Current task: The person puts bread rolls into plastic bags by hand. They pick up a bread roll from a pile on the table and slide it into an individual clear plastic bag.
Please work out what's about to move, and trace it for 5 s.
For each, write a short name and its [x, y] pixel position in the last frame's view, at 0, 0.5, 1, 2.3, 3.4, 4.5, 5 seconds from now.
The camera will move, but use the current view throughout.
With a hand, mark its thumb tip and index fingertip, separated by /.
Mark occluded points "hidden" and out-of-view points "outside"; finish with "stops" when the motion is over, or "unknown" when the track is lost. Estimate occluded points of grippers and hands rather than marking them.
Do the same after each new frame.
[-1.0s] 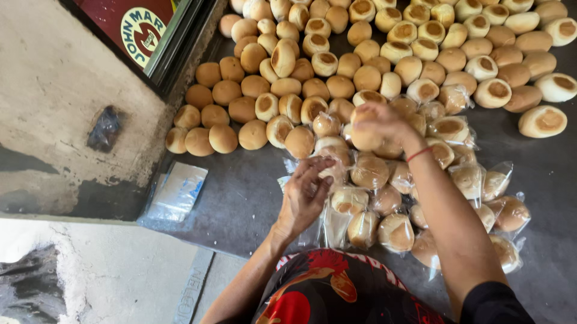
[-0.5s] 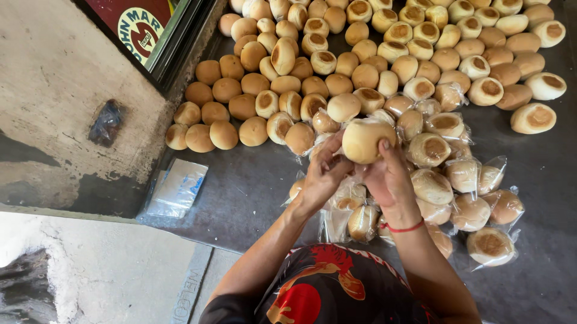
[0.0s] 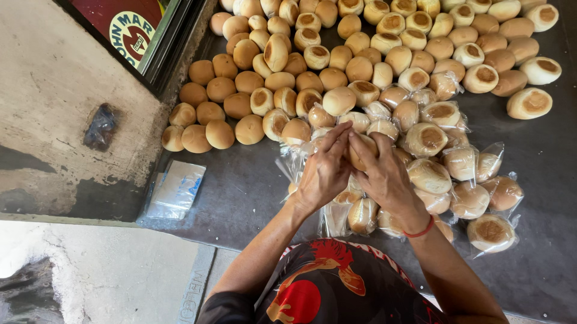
golden bread roll: [362, 151] [348, 161] [382, 184] [347, 178] [482, 134] stops
clear plastic bag: [357, 160] [351, 154] [375, 183] [347, 176] [483, 134] stops
clear plastic bag: hidden hidden hidden hidden [355, 196] [347, 197] [341, 173]
left hand: [343, 160]/[351, 131] [336, 150]/[346, 134] [349, 153]/[352, 151] [353, 166]/[355, 162] [364, 157]/[362, 150] [346, 170]/[351, 178] [330, 166]/[326, 158]
right hand: [351, 168]/[352, 134] [376, 170]/[374, 168] [395, 150]/[390, 151] [355, 169]/[354, 159] [374, 173]/[369, 166] [354, 178]/[358, 174] [322, 118]/[333, 85]

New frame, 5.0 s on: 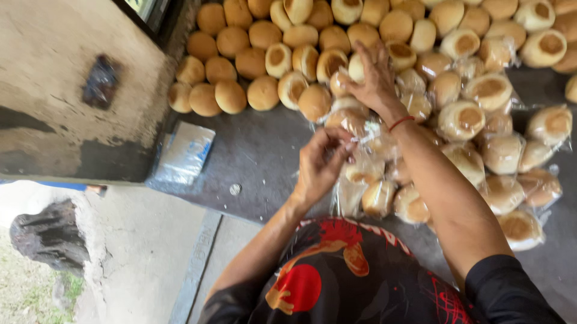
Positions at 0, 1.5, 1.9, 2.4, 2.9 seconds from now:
pale bread roll: [361, 67] [351, 139] [346, 170] [387, 145] [368, 168]
clear plastic bag: [361, 153] [350, 148] [351, 164] [385, 134] [368, 158]
left hand: [349, 144]/[345, 135] [336, 136]/[342, 107] [329, 150]/[353, 135] [356, 125]/[358, 116] [360, 135]/[354, 131]
right hand: [344, 82]/[362, 42] [353, 164]/[357, 129] [374, 158]/[381, 152] [408, 131]/[407, 130] [398, 147]/[396, 141]

